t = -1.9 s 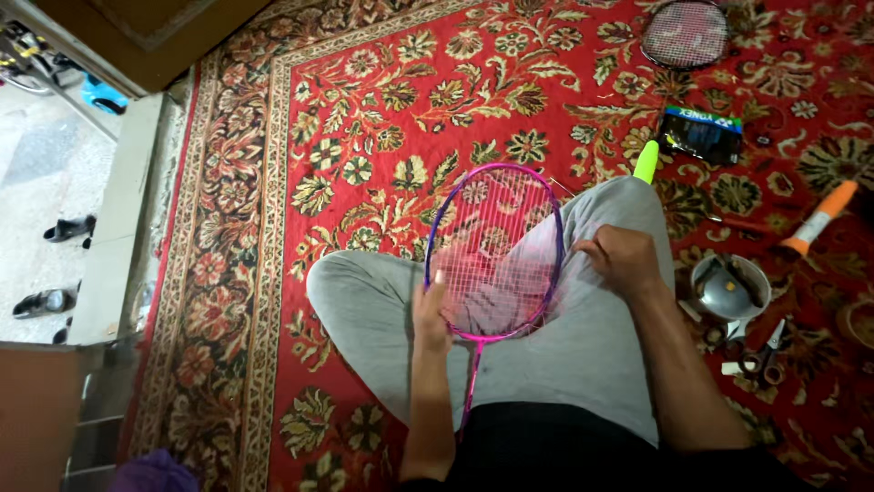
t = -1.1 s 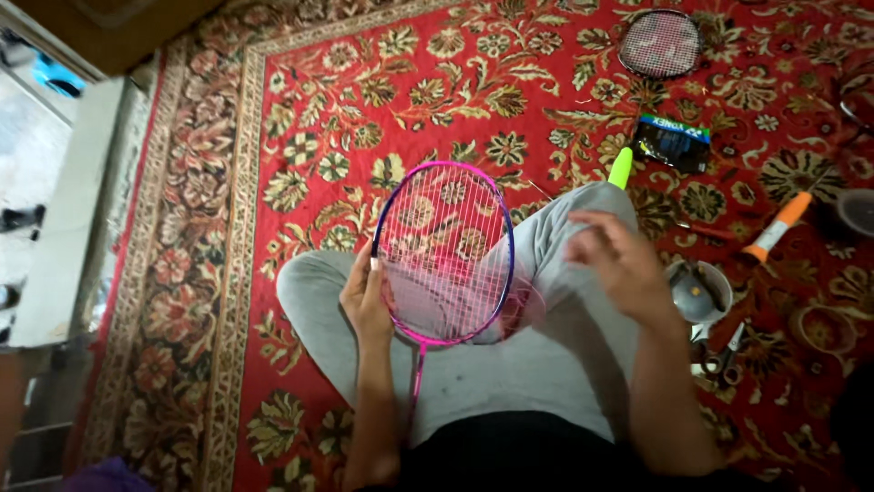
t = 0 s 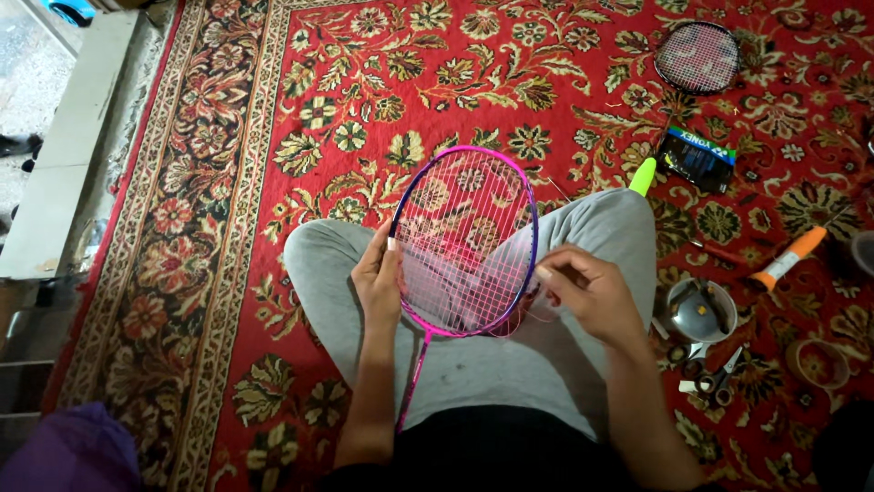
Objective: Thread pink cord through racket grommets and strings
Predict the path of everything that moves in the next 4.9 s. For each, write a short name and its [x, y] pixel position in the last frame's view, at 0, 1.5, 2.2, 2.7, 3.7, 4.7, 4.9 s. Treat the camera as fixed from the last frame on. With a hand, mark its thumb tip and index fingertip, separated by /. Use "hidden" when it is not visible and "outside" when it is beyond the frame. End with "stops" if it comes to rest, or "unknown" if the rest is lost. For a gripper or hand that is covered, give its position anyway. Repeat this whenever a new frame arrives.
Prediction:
pink and purple badminton racket: [462, 249] [493, 267] [490, 280] [488, 279] [496, 281] [509, 285] [506, 286]
thin pink cord: [537, 297] [545, 288] [528, 297] [517, 290] [511, 281] [521, 288] [518, 289]
left hand: [394, 247]/[388, 225] [415, 279]/[404, 253] [467, 300]/[424, 256] [471, 301]/[432, 256] [480, 295]/[441, 252] [495, 301]/[457, 254] [494, 301]/[456, 252]
right hand: [537, 272]/[536, 274] [554, 282]/[557, 242] [547, 235]/[548, 190] [526, 225]/[523, 186] [514, 211]/[506, 186] [505, 226]/[497, 199] [501, 227]/[491, 205]

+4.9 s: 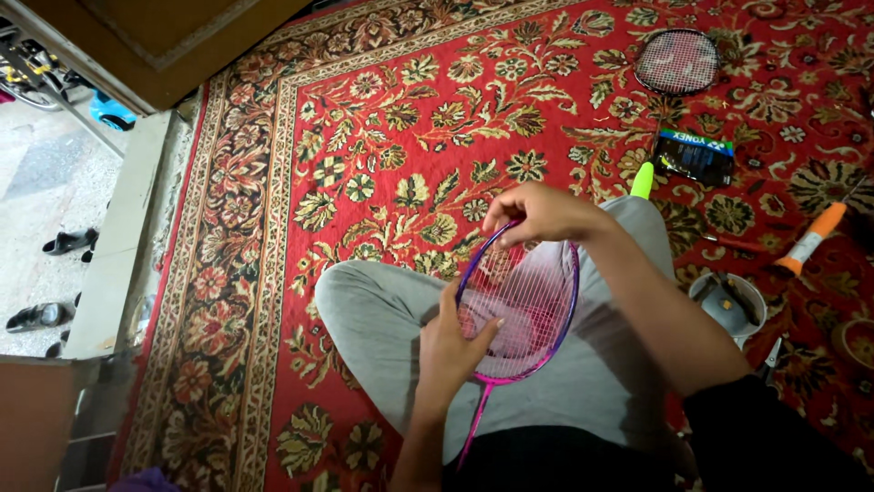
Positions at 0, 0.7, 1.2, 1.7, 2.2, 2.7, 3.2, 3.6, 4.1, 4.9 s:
pink and purple badminton racket: [515, 306] [523, 312] [518, 294] [527, 301] [527, 302] [528, 302] [529, 302] [529, 302] [529, 302] [481, 286]
thin pink cord: [526, 307] [500, 272] [492, 291] [492, 306] [493, 308] stops
left hand: [505, 322]/[463, 281] [485, 261]/[490, 256] [477, 301]/[465, 272] [480, 309]/[474, 280] [482, 311]/[475, 279] [484, 312]/[476, 279] [486, 314]/[478, 281] [486, 315]/[479, 282] [487, 316]/[480, 282] [448, 242]/[451, 214]
right hand: [500, 251]/[489, 232] [496, 266]/[469, 255] [504, 286]/[491, 283] [495, 284]/[500, 289] [495, 286]/[504, 291] [497, 285]/[508, 294] [497, 287]/[507, 294] [497, 289]/[506, 296] [499, 286]/[508, 294] [500, 318]/[494, 316]

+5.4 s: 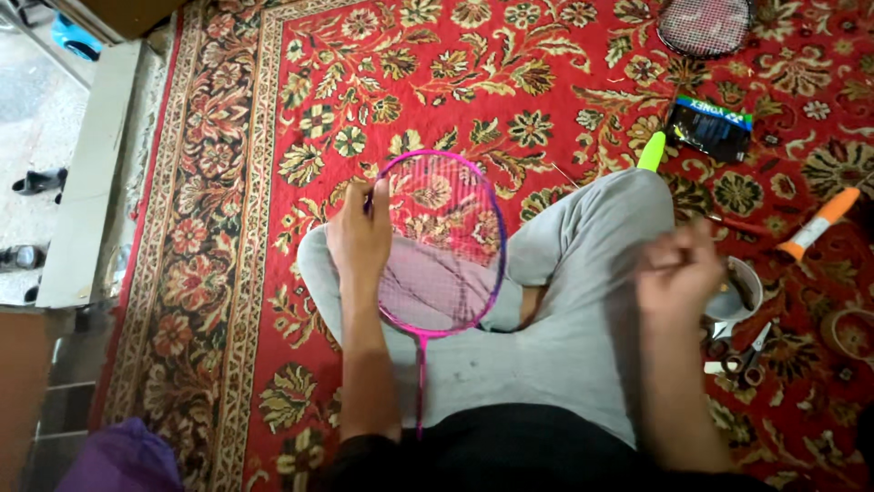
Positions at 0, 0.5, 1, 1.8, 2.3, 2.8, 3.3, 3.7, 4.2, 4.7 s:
pink and purple badminton racket: [436, 251] [469, 260] [471, 260] [481, 264] [481, 265] [480, 267] [487, 271] [491, 278] [498, 279] [499, 282]
thin pink cord: [574, 260] [563, 306] [564, 304] [567, 305] [548, 275] [543, 280] [538, 274] [536, 262] [535, 242] [535, 249]
left hand: [383, 185]/[379, 202] [421, 187]/[418, 199] [423, 187]/[419, 199] [435, 190]/[429, 201] [437, 225]/[442, 202] [427, 215]/[432, 200] [435, 222]/[439, 205] [440, 231]/[444, 213] [440, 231]/[446, 227] [441, 232]/[447, 227]
right hand: [686, 229]/[691, 242] [552, 275]/[554, 279] [552, 277]/[553, 280] [557, 286]/[556, 256] [540, 267]/[550, 249] [545, 278]/[543, 259] [542, 276]/[545, 225] [536, 259]/[544, 206] [539, 231]/[540, 177] [539, 229]/[537, 176]

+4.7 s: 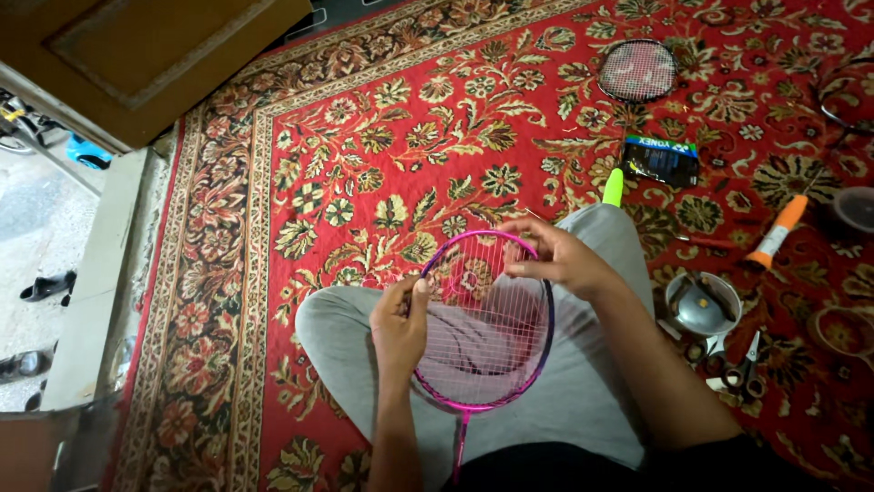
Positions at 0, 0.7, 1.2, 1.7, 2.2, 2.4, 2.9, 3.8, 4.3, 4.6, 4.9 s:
pink and purple badminton racket: [481, 325] [488, 329] [494, 332] [498, 331] [501, 331] [501, 334] [508, 330] stops
thin pink cord: [508, 290] [409, 289] [406, 297] [406, 300] [403, 309] [411, 321] [422, 303] [431, 299] stops
left hand: [421, 286]/[427, 280] [437, 288]/[439, 281] [446, 290]/[450, 283] [454, 290]/[459, 282] [448, 290]/[455, 288] [465, 290]/[465, 280] [460, 326]/[451, 304] [473, 326]/[468, 300] [467, 323]/[470, 301] stops
right hand: [509, 272]/[500, 225] [500, 261]/[490, 221] [494, 262]/[480, 223] [483, 266]/[471, 241] [478, 282]/[462, 259] [477, 285]/[450, 262] [468, 283]/[459, 279] [478, 316]/[488, 321] stops

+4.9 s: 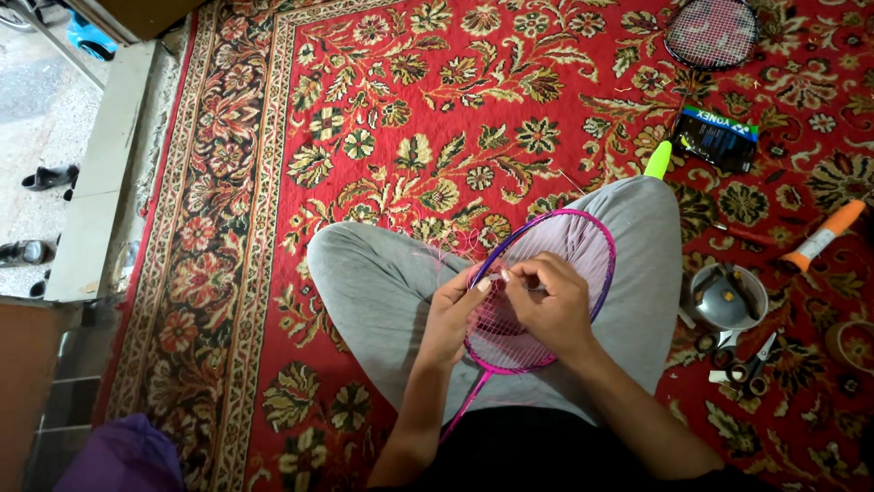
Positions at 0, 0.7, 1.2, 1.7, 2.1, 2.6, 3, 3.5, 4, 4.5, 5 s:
pink and purple badminton racket: [535, 297] [535, 297] [538, 299] [469, 275] [459, 264] [439, 265] [458, 267] [429, 263] [462, 267] [436, 263] [463, 263]
thin pink cord: [459, 251] [459, 252] [461, 255] [495, 287] [529, 280] [557, 254] [516, 302] [554, 252] [534, 298] [565, 254] [532, 290]
left hand: [496, 282]/[501, 261] [496, 282]/[501, 259] [483, 285]/[494, 267] [455, 207]/[468, 201] [426, 188]/[416, 205] [393, 192]/[385, 208] [415, 194]/[406, 207] [379, 195]/[373, 207] [421, 194]/[411, 208] [387, 193]/[379, 211] [422, 191]/[412, 204]
right hand: [506, 273]/[510, 278] [506, 273]/[509, 277] [499, 271]/[518, 262] [503, 284]/[493, 287] [539, 262]/[534, 235] [608, 222]/[616, 218] [533, 277]/[532, 283] [615, 222]/[625, 232] [534, 279]/[548, 280] [582, 251]/[589, 228] [537, 277]/[549, 282]

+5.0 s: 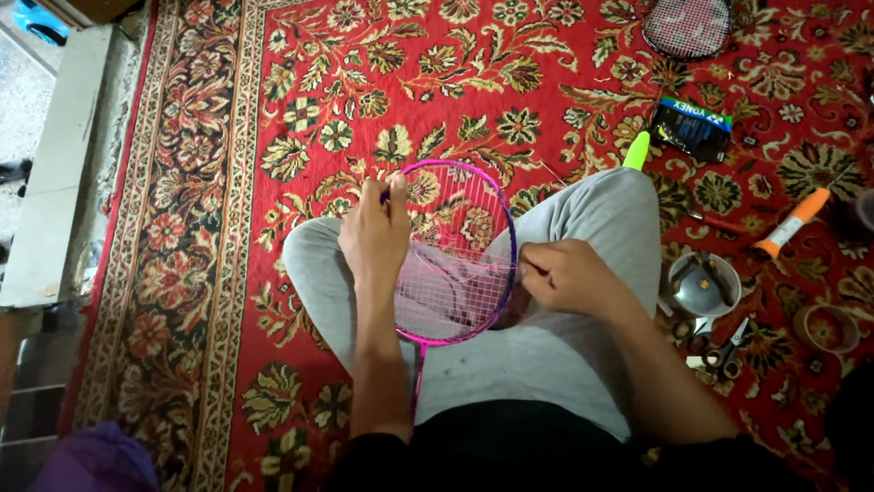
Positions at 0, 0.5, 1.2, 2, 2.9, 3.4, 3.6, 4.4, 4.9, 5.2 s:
pink and purple badminton racket: [447, 258] [419, 257] [444, 258] [436, 259] [425, 258] [436, 259] [396, 260] [419, 259] [432, 261] [438, 261]
thin pink cord: [516, 284] [555, 228] [510, 268] [507, 258] [533, 260] [517, 281] [592, 216] [530, 270] [498, 290] [503, 291]
left hand: [403, 184]/[393, 198] [363, 187]/[359, 205] [392, 185]/[386, 204] [383, 186]/[377, 202] [368, 184]/[362, 203] [385, 186]/[378, 208] [334, 197]/[333, 217] [364, 190]/[361, 211] [377, 187]/[370, 205] [384, 187]/[377, 209]
right hand: [521, 271]/[533, 275] [601, 197]/[605, 181] [520, 269]/[538, 267] [522, 268]/[514, 260] [571, 229]/[561, 179] [527, 264]/[547, 260] [640, 178]/[653, 194] [571, 227]/[588, 224] [529, 270]/[515, 230] [508, 271]/[525, 266]

